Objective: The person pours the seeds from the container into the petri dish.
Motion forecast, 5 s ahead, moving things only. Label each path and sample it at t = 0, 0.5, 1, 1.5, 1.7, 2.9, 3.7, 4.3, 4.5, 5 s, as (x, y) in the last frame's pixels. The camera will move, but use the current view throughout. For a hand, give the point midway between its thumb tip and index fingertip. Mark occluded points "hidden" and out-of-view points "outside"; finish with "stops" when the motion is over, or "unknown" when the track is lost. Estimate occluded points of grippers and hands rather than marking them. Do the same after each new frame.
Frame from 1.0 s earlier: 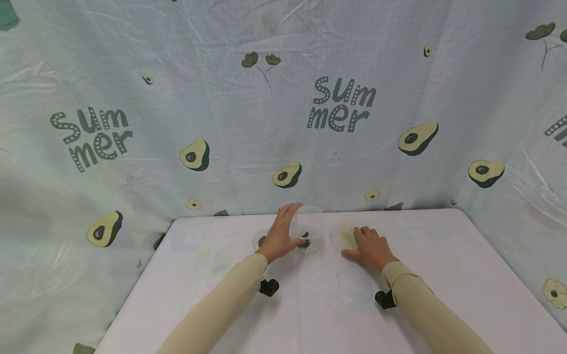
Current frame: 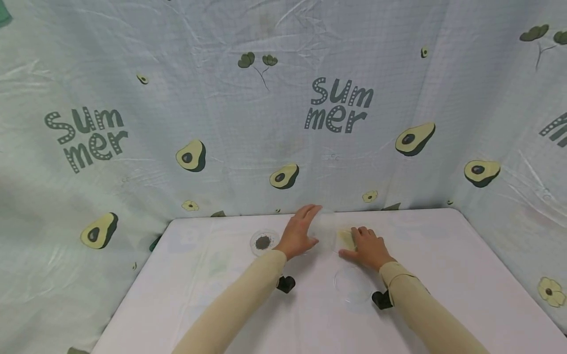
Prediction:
clear plastic seed container: (321, 227) (324, 228) (327, 229) (330, 230) (330, 230) (328, 226) (319, 226) (307, 232) (303, 235) (292, 237)
left hand: (316, 223) (320, 224) (325, 224) (332, 223) (334, 223) (328, 219) (317, 222) (300, 228) (295, 230) (285, 234)
right hand: (343, 241) (342, 241) (342, 242) (342, 241) (343, 241) (342, 239) (343, 243) (341, 247) (341, 248) (339, 254)

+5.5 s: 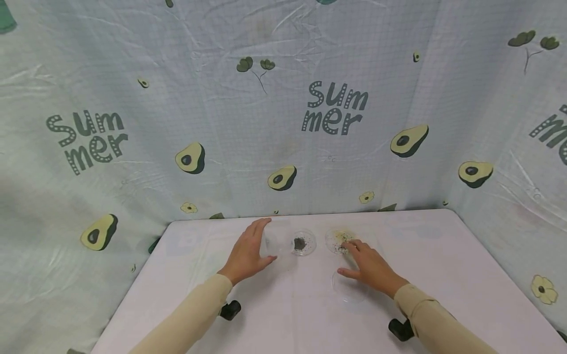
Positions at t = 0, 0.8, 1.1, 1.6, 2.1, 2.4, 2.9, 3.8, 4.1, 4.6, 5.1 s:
clear plastic seed container: (276, 240) (246, 248) (237, 252) stops
clear petri dish lid: (350, 284) (350, 284) (350, 284) (350, 282) (349, 274) (349, 266) (348, 258) (344, 250) (342, 246) (340, 242) (340, 239)
left hand: (269, 238) (239, 246) (232, 249) (225, 251) (226, 252) (227, 252) (231, 246) (245, 242) stops
right hand: (336, 258) (338, 272) (337, 282) (339, 285) (340, 273) (340, 263) (340, 256) (336, 248) (334, 247) (332, 243) (331, 240)

